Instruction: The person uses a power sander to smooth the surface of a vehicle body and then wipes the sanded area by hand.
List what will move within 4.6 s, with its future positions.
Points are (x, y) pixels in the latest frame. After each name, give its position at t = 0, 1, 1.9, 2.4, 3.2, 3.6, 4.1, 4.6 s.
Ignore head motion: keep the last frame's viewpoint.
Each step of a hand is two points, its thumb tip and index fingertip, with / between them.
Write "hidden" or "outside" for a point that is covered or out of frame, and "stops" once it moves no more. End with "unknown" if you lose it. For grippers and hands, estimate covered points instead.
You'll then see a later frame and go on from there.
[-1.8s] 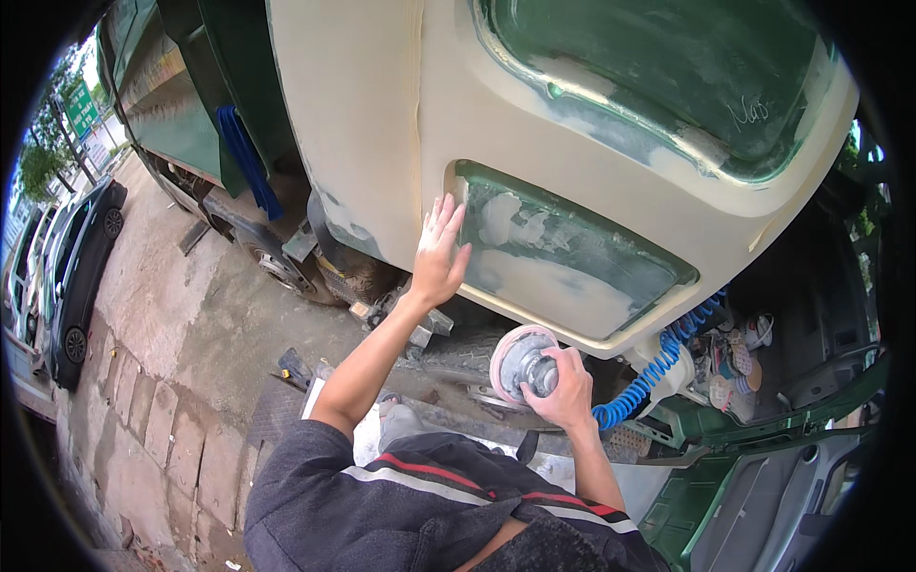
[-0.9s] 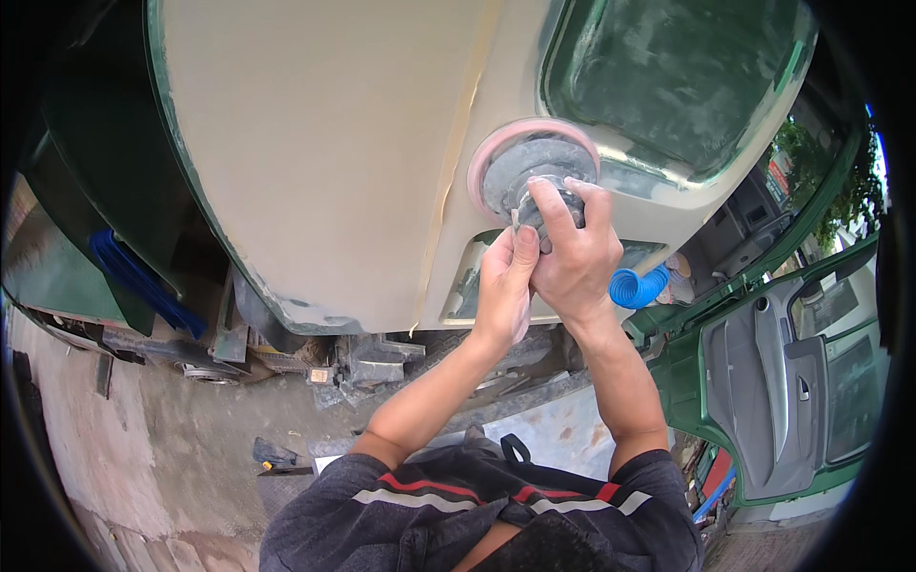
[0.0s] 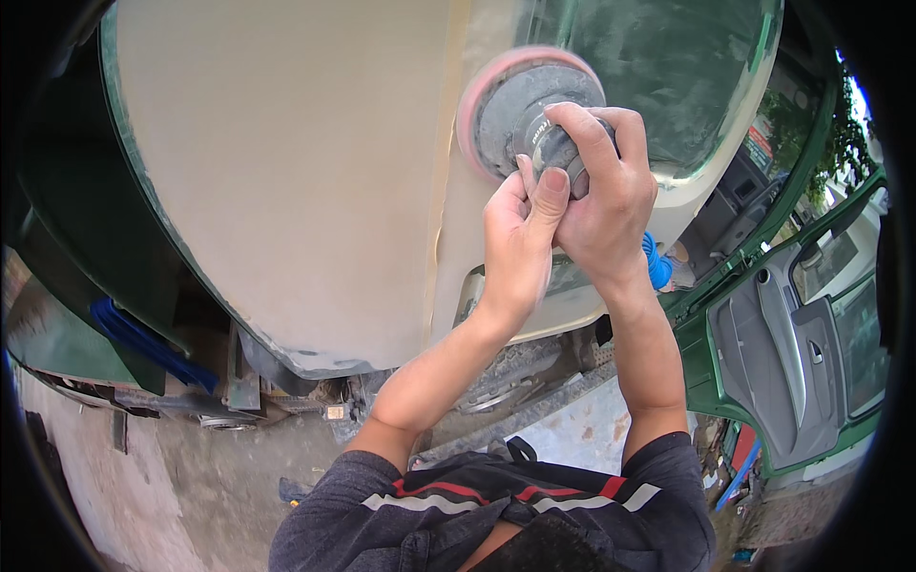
orbital air sander with pink pad and blue hose: (535, 123) (551, 79) (530, 188) (519, 230) (502, 280) (484, 297) (478, 327) (482, 388)
left hand: (544, 165)/(575, 178) (570, 132)/(591, 141) (528, 252)/(551, 222) (513, 292)/(532, 246) (492, 326)/(520, 296) (482, 340)/(507, 315) (481, 358)/(500, 341) (478, 415)/(502, 411)
right hand: (544, 162)/(551, 110) (556, 121)/(567, 70) (527, 235)/(526, 198) (512, 275)/(508, 248) (495, 322)/(483, 302) (485, 337)/(467, 325) (475, 360)/(458, 354) (483, 414)/(474, 397)

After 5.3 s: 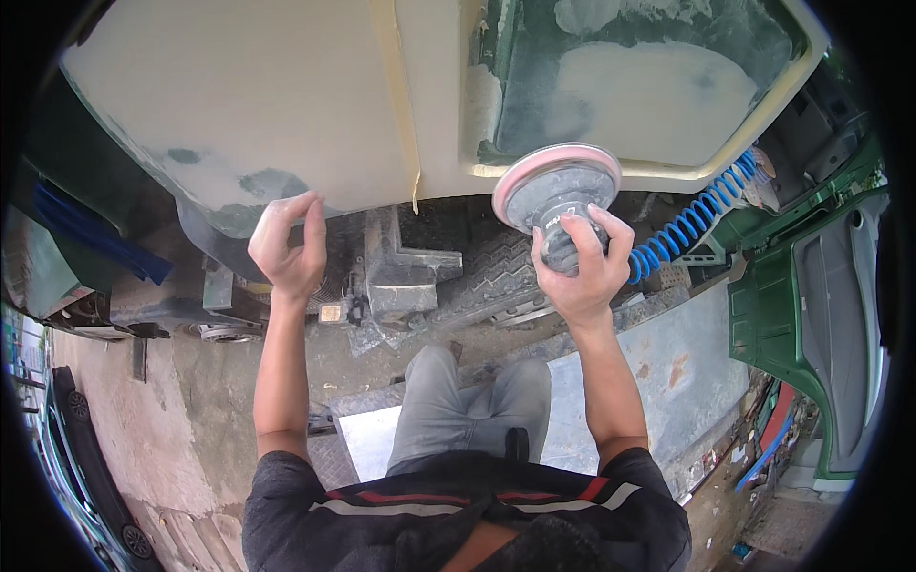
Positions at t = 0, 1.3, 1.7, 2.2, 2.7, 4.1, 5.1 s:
orbital air sander with pink pad and blue hose: (560, 200) (499, 111) (499, 22) (494, 125) (493, 167) (491, 113) (492, 38)
left hand: (315, 200)/(313, 194) (298, 161)/(292, 169) stops
right hand: (545, 234)/(566, 218) (502, 120)/(526, 98) (515, 4)/outside (500, 138)/(517, 120) (493, 185)/(501, 176) (498, 121)/(515, 102) (502, 17)/outside

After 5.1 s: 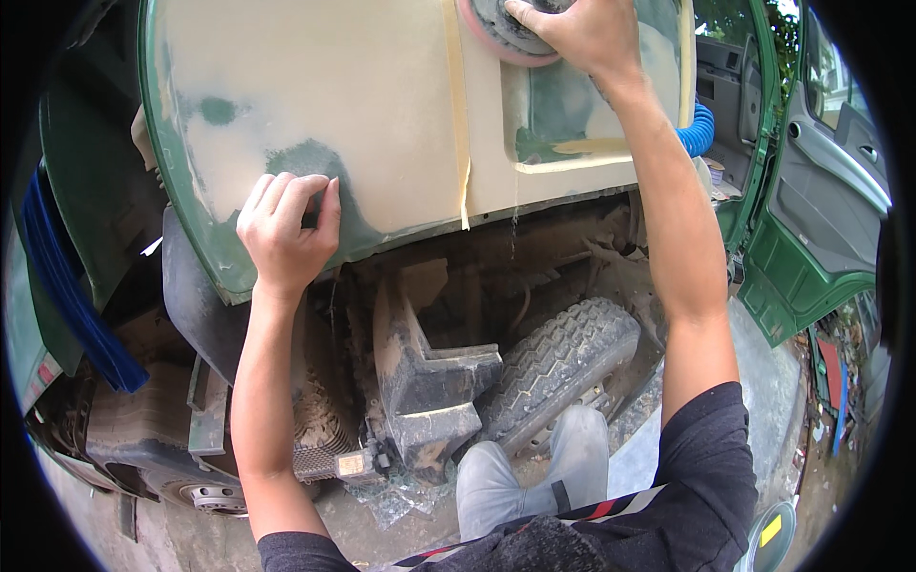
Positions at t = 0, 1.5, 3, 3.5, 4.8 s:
orbital air sander with pink pad and blue hose: (515, 23) outside outside outside (521, 108)
right hand: (521, 2)/outside outside outside outside (529, 131)/(536, 89)

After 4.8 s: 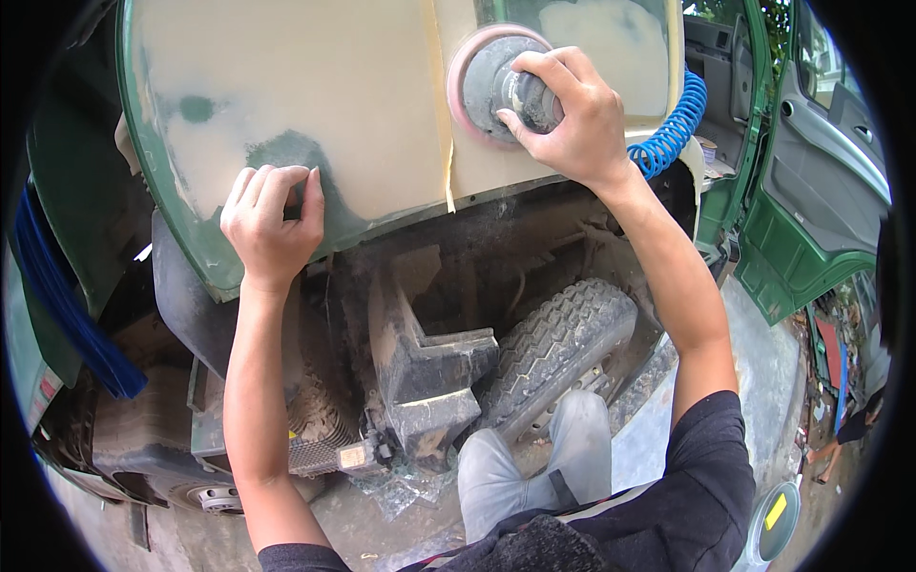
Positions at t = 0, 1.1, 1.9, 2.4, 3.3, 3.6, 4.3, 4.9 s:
orbital air sander with pink pad and blue hose: (504, 87) (517, 164) (536, 181) (523, 170) (558, 178) (509, 177) (500, 177) (712, 242)
left hand: (308, 172)/(305, 181) (307, 171)/(304, 180) (307, 173)/(303, 182) (304, 173)/(299, 181) (303, 170)/(300, 176) (297, 174)/(293, 184) (264, 185)/(261, 198) (490, 97)/(457, 33)
right hand: (513, 110)/(518, 67) (522, 196)/(530, 164) (536, 208)/(551, 180) (526, 197)/(545, 167) (553, 193)/(583, 171) (508, 205)/(533, 174) (488, 225)/(500, 181) (714, 235)/(732, 239)

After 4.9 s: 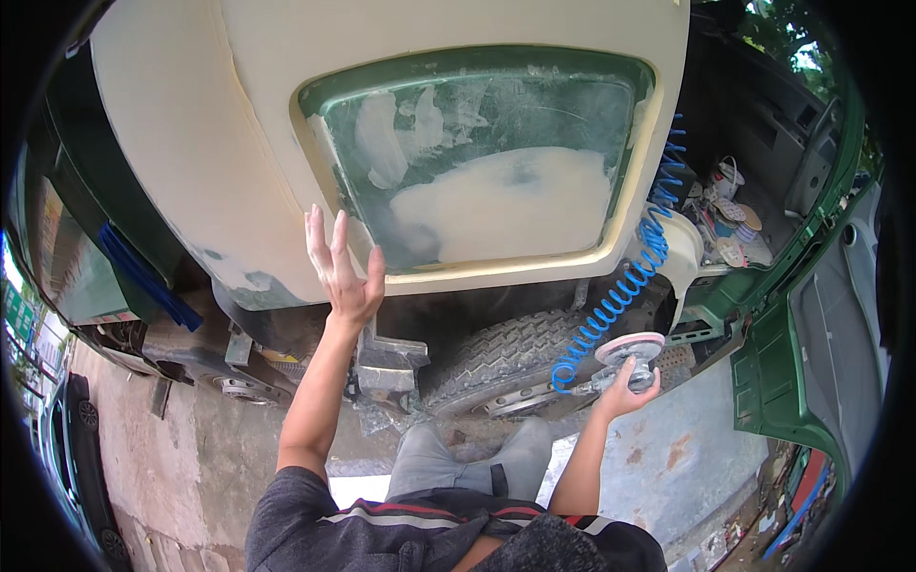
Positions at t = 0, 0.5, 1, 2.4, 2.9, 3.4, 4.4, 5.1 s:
orbital air sander with pink pad and blue hose: (630, 362) (737, 403) (720, 329) hidden (596, 336) (604, 342) (611, 353) (611, 364)
strip of yellow masking tape: (261, 136) (261, 136) (261, 136) (261, 136) (261, 136) (261, 136) (306, 210) (306, 229)
left hand: (372, 250)/(339, 213) (387, 72)/(331, 36) (359, 47)/(304, 12) unknown
right hand: (634, 358)/(658, 368) (740, 398)/(748, 418) (718, 332)/(743, 332) (615, 362)/(628, 328) (604, 360)/(605, 333) (609, 360)/(607, 328) (620, 372)/(618, 338) (619, 380)/(617, 345)

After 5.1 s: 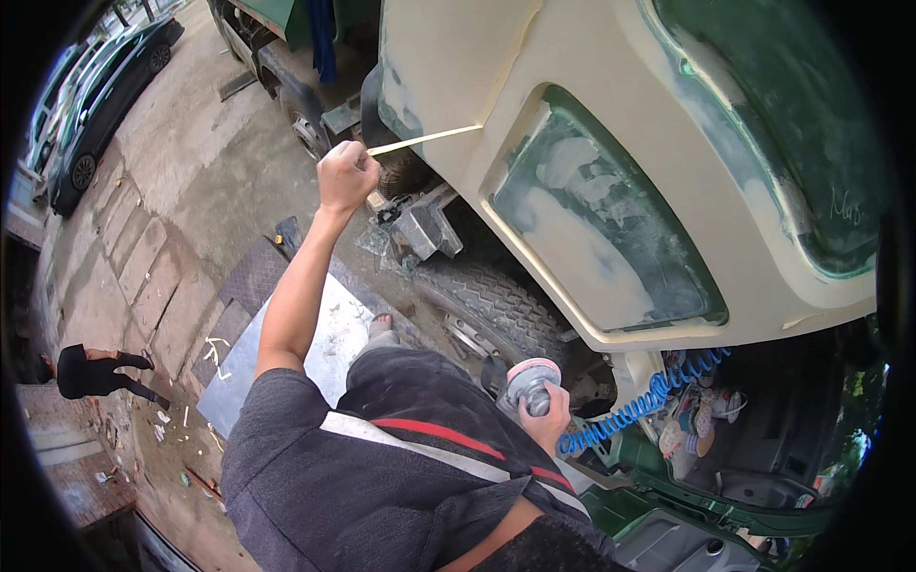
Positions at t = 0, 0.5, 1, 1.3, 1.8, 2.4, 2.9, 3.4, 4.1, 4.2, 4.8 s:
orbital air sander with pink pad and blue hose: (532, 388) (512, 353) (508, 362) (498, 349) (493, 353) (508, 383) (524, 392) (606, 431) (669, 330) (672, 322) hidden
strip of yellow masking tape: (472, 129) outside hidden hidden hidden hidden hidden hidden hidden hidden hidden
right hand: (525, 400)/(546, 384) (509, 367)/(526, 347) (502, 376)/(517, 356) (492, 362)/(505, 340) (492, 371)/(508, 351) (500, 398)/(530, 389) (512, 406)/(539, 389) (594, 436)/(624, 440) (673, 340)/(687, 326) (675, 330)/(689, 319) (627, 411)/(636, 413)

